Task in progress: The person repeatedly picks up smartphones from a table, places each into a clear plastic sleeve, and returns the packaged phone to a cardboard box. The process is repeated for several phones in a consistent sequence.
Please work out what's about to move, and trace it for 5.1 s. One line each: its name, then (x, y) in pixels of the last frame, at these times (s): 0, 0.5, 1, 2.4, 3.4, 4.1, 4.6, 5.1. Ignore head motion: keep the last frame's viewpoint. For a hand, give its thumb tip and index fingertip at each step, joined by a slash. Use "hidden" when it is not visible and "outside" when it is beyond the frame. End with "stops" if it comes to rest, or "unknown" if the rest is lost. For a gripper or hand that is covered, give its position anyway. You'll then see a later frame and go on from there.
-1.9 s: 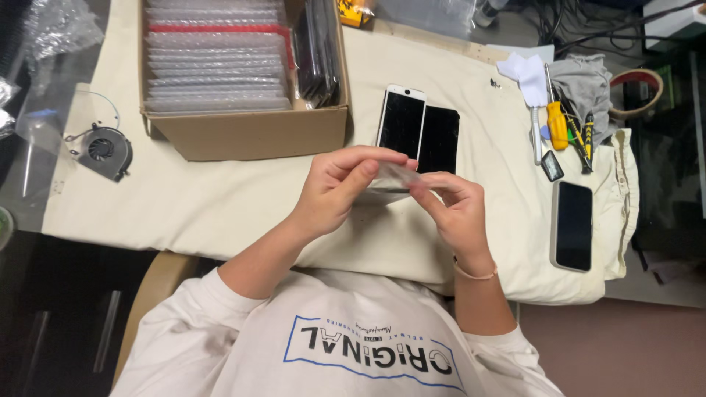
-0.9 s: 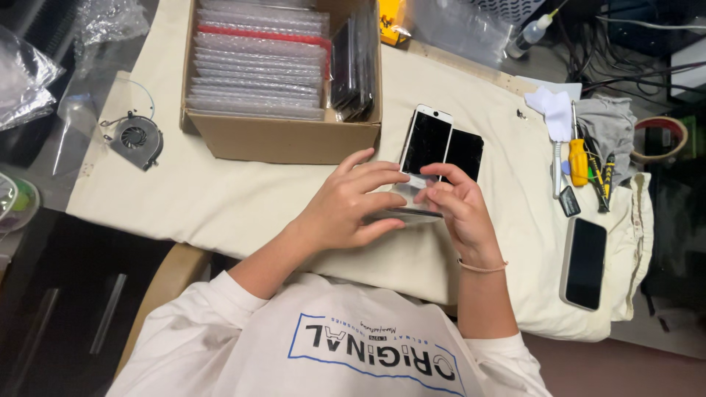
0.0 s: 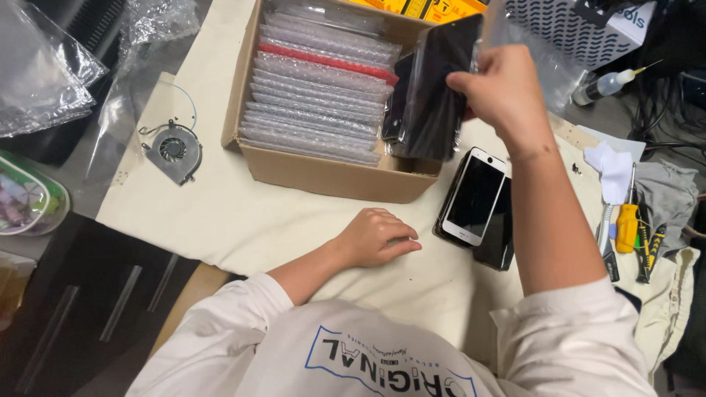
black phone screen in clear sleeve: (438, 88) (398, 125) (392, 132) hidden hidden hidden hidden hidden
white-framed phone screen: (475, 196) (475, 196) (475, 196) (475, 196) (475, 196) (502, 199) (567, 188) (556, 202)
clear plastic sleeve: hidden hidden hidden (517, 58) (436, 269) (436, 273) (440, 279) (438, 283)
left hand: (419, 246)/(412, 243) (416, 240)/(409, 237) (418, 240)/(407, 238) (416, 233)/(417, 231) (443, 224)/(463, 205) (460, 216)/(465, 211) (476, 226)/(482, 217) (479, 227)/(485, 222)
right hand: (451, 79)/(470, 90) (406, 83)/(405, 80) (408, 82)/(408, 67) (544, 49)/(536, 53) (512, 247)/(513, 237) (512, 202)/(518, 199) (548, 204)/(561, 198) (538, 215)/(554, 204)

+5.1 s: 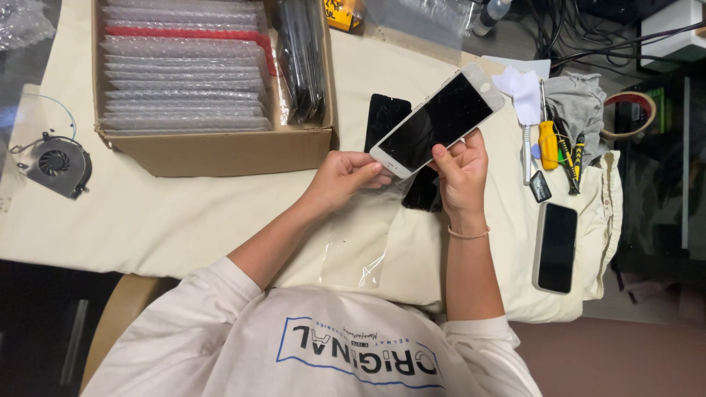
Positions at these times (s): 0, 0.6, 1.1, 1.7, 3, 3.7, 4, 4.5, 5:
white-framed phone screen: (438, 120) (434, 139) (409, 150) (382, 180) (374, 184) (386, 192) (383, 207) (378, 213) (385, 216)
clear plastic sleeve: (360, 232) (357, 233) (362, 221) (370, 219) (372, 193) (382, 199) (383, 208) (389, 206) (383, 191)
left hand: (384, 166)/(392, 162) (384, 169)/(392, 153) (375, 162)/(384, 147) (374, 177)/(381, 148) (393, 241)/(356, 139) (388, 201)/(393, 171) (383, 179)/(396, 173) (364, 181)/(401, 182) (356, 195)/(358, 150)
right hand: (438, 142)/(452, 128) (433, 155)/(452, 133) (406, 176)/(409, 166) (410, 182)/(412, 173) (387, 210)/(389, 210) (411, 168)/(412, 159) (408, 188)/(416, 162) (392, 213)/(394, 202) (399, 190)/(411, 151)

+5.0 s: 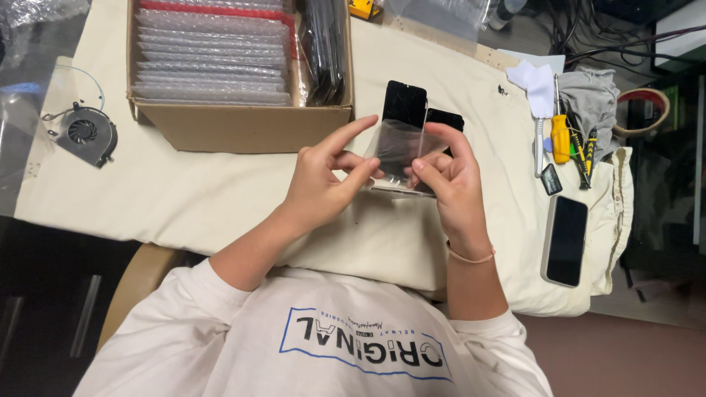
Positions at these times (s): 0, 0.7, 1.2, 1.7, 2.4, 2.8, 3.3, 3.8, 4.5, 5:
white-framed phone screen: (399, 189) (382, 166) (318, 2) (314, 65) hidden hidden hidden hidden hidden hidden
clear plastic sleeve: (399, 163) (379, 165) (318, 2) (314, 65) hidden hidden hidden hidden hidden hidden
black phone screen with silver back: (403, 116) (403, 116) (403, 116) (403, 116) (403, 116) (403, 116) (403, 116) (403, 116) (411, 122) (419, 126)
clear plastic sleeve: hidden hidden hidden hidden hidden outside (397, 149) (373, 198) (368, 201) (369, 203)
left hand: (373, 164)/(378, 118) (348, 135)/(363, 140) (377, 113)/(342, 63) (370, 116)/(345, 77) (407, 139)/(405, 121) (418, 142)/(417, 129) (398, 145)/(408, 133) (375, 146)/(389, 136) (372, 135)/(379, 130) (377, 140)/(384, 137)
right hand: (415, 164)/(427, 127) (390, 180)/(402, 187) outside (314, 20)/(316, 18) outside outside (416, 191)/(419, 210) (429, 202)/(413, 188) (417, 129)/(426, 135) (427, 135)/(442, 124)

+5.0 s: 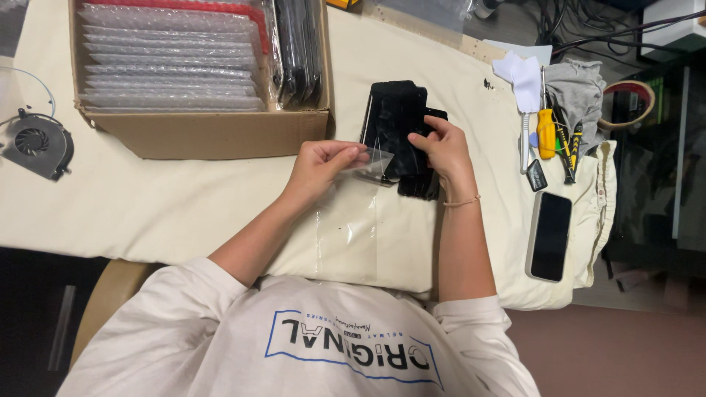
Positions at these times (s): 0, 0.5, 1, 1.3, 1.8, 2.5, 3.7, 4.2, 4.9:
black phone screen with silver back: (402, 130) (419, 125) (455, 109) (442, 112) (437, 131) (436, 151) (426, 130) (437, 123) (427, 151)
clear plastic sleeve: (351, 215) (352, 216) (354, 223) (352, 223) (347, 224) (373, 117) (365, 210) (369, 212) (375, 206)
left hand: (357, 150)/(365, 145) (358, 151)/(366, 146) (376, 160)/(381, 151) (374, 160)/(378, 156) (373, 163)/(379, 145) (403, 176)/(406, 147) (387, 174)/(389, 147) (389, 186)/(385, 134) (394, 173)/(397, 151)
right hand: (411, 137)/(426, 124) (432, 134)/(437, 130) (419, 137)/(439, 122) (411, 144)/(428, 129) (410, 158)/(425, 146) (442, 162)/(435, 137) (395, 174)/(424, 130) (405, 166)/(447, 121) (451, 142)/(507, 116)

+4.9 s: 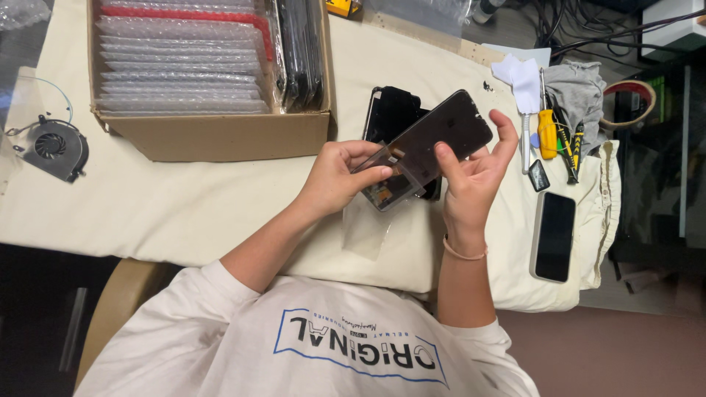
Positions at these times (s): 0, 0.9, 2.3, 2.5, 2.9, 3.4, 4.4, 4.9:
black phone screen with silver back: (425, 150) (389, 172) (373, 174) (359, 175) (390, 87) (286, 37) hidden hidden
clear plastic sleeve: (375, 204) (386, 179) (373, 157) (359, 175) (390, 87) (286, 37) hidden hidden
left hand: (392, 172)/(396, 150) (386, 150)/(390, 134) (362, 198)/(366, 165) (346, 180)/(350, 171) (347, 175)/(345, 164) (343, 178)/(339, 172) (342, 175)/(341, 170) (347, 173)/(346, 168)
right hand: (448, 141)/(502, 115) (420, 165)/(420, 158) (395, 162)/(402, 125) (372, 211)/(373, 167) (414, 64)/(438, 97) outside outside outside

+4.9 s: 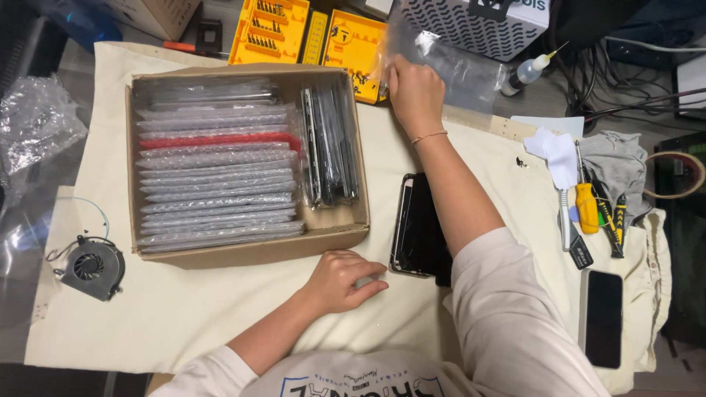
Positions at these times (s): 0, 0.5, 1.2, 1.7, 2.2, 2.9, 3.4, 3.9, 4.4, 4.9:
black phone screen with orange flex cable: (419, 224) (419, 224) (419, 224) (419, 224) (444, 215) (495, 227) (500, 238) (489, 249) (476, 293) (481, 293)
clear plastic sleeve: (390, 55) (395, 65) (407, 297) (401, 318) (402, 322) (404, 330) (405, 334) (403, 334) (412, 269) (428, 281)
left hand: (387, 283)/(384, 273) (382, 281)/(384, 272) (407, 258)/(407, 229) (410, 249)/(410, 232) (399, 258)/(406, 250) (424, 276)/(422, 254) (420, 271)/(425, 254) (419, 274)/(422, 253) (432, 310)/(443, 300) (439, 291)/(434, 276)
right hand: (398, 70)/(398, 77) (408, 66)/(404, 63) (428, 369)/(428, 379) (464, 230)/(468, 226) (453, 203)/(462, 202) (513, 220)/(520, 214) (514, 233)/(525, 228) (504, 241)/(512, 234) (544, 277)/(502, 248) (512, 278)/(523, 247)

